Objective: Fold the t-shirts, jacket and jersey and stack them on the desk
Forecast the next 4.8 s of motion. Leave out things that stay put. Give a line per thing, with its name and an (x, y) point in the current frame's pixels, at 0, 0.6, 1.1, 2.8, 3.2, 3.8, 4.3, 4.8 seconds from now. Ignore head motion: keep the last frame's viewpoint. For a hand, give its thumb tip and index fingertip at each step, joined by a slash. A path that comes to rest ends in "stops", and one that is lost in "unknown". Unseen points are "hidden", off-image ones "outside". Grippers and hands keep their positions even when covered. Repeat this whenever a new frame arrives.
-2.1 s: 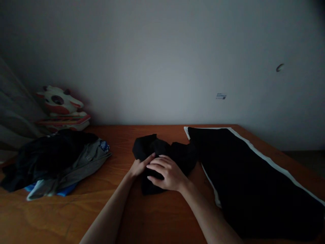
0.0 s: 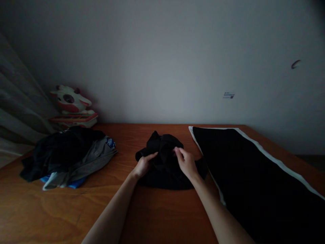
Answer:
black t-shirt with grey print: (166, 162) (166, 162) (164, 156) (71, 136) (87, 139) stops
left hand: (158, 155)/(158, 155) (156, 149)/(156, 146) (124, 140)/(118, 139) (50, 141)/(30, 127) (60, 155)/(57, 134) (161, 158)/(163, 155) stops
right hand: (177, 148)/(173, 153) (179, 149)/(181, 151) (207, 144)/(205, 142) (179, 155)/(180, 156) (178, 155)/(179, 156) (181, 150)/(181, 150) (208, 149)/(210, 146) (249, 156)/(249, 153)

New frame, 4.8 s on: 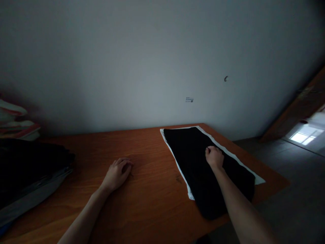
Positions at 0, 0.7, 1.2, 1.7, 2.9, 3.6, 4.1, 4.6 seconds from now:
black jersey with red logo and white trim: (206, 167) (207, 169) (199, 163) (183, 169) (153, 178) (150, 180) (152, 181) (148, 183)
left hand: (130, 166)/(132, 166) (130, 166)/(132, 166) (129, 162)/(130, 161) (127, 160)/(127, 154) (119, 155)/(119, 156) unknown
right hand: (207, 148)/(207, 147) (215, 150)/(214, 150) (148, 145)/(144, 142) (162, 149)/(161, 150) (163, 151)/(160, 158) (176, 134)/(173, 131) (179, 151)/(181, 153) (167, 149)/(164, 144)

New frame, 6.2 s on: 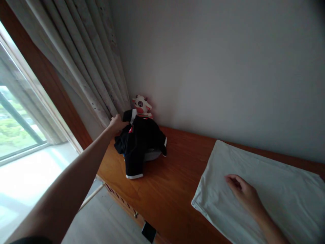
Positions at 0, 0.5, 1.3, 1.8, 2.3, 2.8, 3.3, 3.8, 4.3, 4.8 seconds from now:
white t-shirt with dark print: (259, 197) (259, 197) (259, 197) (261, 211) (243, 205) (233, 201) (229, 201) (224, 202) (224, 188) (223, 166)
left hand: (130, 123)/(125, 116) (189, 162)/(193, 160) (213, 179)/(217, 175) (212, 175)/(213, 176) (212, 167)/(209, 173) (211, 164)/(209, 161) (209, 162)/(210, 169) (210, 173)/(214, 180) (189, 149)/(191, 150) (185, 147)/(180, 144)
right hand: (227, 179)/(226, 179) (227, 177)/(225, 177) (251, 179)/(249, 175) outside (204, 182)/(199, 181) (222, 180)/(224, 181) (225, 172)/(222, 177) (213, 177)/(219, 178) (268, 173)/(259, 176) (293, 183)/(303, 186)

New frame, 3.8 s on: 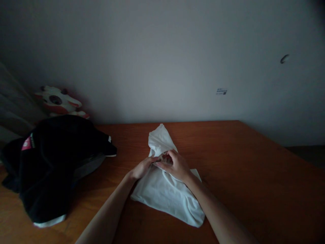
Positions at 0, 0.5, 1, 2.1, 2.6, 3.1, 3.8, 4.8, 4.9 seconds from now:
white t-shirt with dark print: (165, 182) (164, 169) (163, 148) (162, 152) (163, 157) (123, 156) (38, 154) stops
left hand: (156, 158)/(161, 163) (134, 143)/(136, 143) (130, 142)/(125, 141) (136, 143)/(148, 144) (161, 165)/(162, 149) unknown
right hand: (159, 161)/(164, 159) (193, 140)/(190, 144) (205, 140)/(210, 139) (180, 144)/(182, 137) (171, 154)/(170, 151) (179, 148)/(177, 146) (176, 151)/(176, 151) (176, 152)/(176, 148) (175, 153)/(175, 147)

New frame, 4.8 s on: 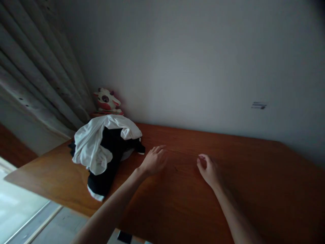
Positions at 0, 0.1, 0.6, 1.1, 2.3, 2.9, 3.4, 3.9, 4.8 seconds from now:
white t-shirt with dark print: (99, 137) (99, 137) (99, 137) (99, 137) (99, 137) (99, 137) (99, 137) (101, 131) (160, 146)
left hand: (165, 157)/(167, 151) (171, 157)/(173, 150) (174, 159)/(173, 152) (174, 159)/(173, 152) (171, 157)/(173, 151) (165, 158)/(167, 153) (160, 166)/(159, 161) (104, 127)/(96, 119) (184, 155)/(187, 149)
right hand: (198, 159)/(198, 156) (196, 160)/(196, 154) (191, 163)/(193, 156) (191, 163)/(193, 156) (193, 163)/(193, 159) (152, 207)/(154, 198) (169, 186)/(171, 181) (185, 180)/(186, 179) (191, 175)/(199, 165)

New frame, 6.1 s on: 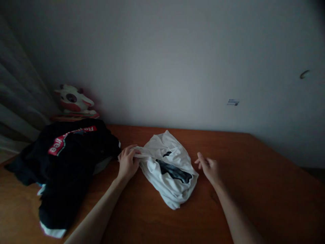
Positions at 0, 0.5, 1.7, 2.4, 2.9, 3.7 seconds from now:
white t-shirt with dark print: (168, 168) (166, 178) (169, 174) (167, 169) (163, 171) (162, 168)
left hand: (137, 158)/(141, 155) (150, 162)/(152, 173) (147, 162)/(144, 158) (136, 147)/(136, 146) (150, 162)/(144, 159) (133, 152)/(134, 150)
right hand: (197, 155)/(195, 164) (181, 162)/(181, 163) (191, 159)/(194, 162) (211, 150)/(210, 152) (190, 161)/(197, 159) (211, 154)/(208, 158)

